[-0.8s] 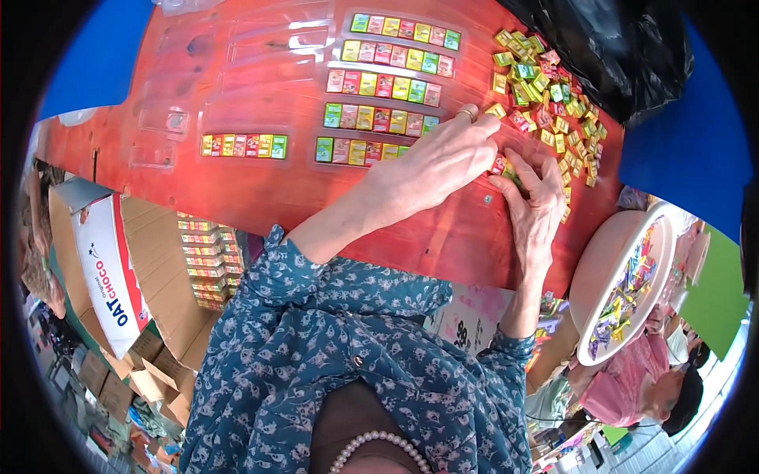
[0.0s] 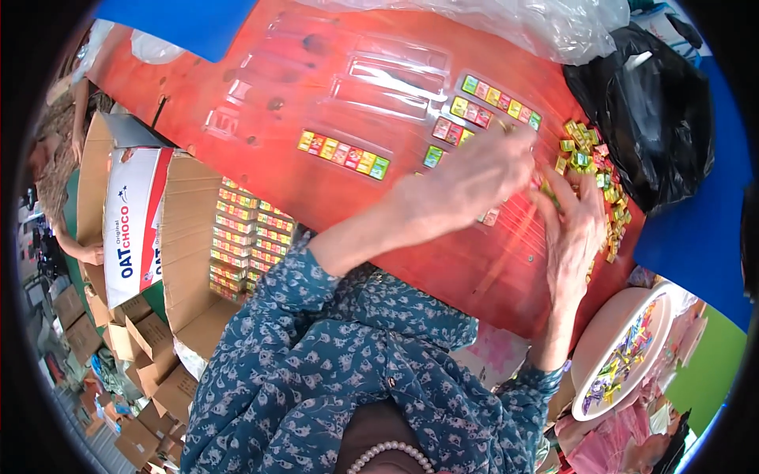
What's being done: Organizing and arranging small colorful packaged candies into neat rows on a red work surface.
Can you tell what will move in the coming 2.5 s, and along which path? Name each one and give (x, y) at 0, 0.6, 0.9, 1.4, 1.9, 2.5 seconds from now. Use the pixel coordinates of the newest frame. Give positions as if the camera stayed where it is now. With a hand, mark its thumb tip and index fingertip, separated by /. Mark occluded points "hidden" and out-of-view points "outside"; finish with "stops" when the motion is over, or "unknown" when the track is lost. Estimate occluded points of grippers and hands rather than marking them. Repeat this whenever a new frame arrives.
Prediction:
row of small colorful wrapped candies: (537, 180) (409, 54) (406, 57) (397, 54) (398, 55) hidden
left hand: (511, 176)/(506, 169) (386, 59)/(392, 44) (388, 55)/(392, 33) (358, 54)/(373, 35) (377, 72)/(377, 43) unknown
right hand: (533, 193)/(546, 168) (418, 64)/(420, 46) (418, 68)/(422, 47) (435, 62)/(434, 50) (440, 57)/(438, 50) (448, 64)/(447, 62)

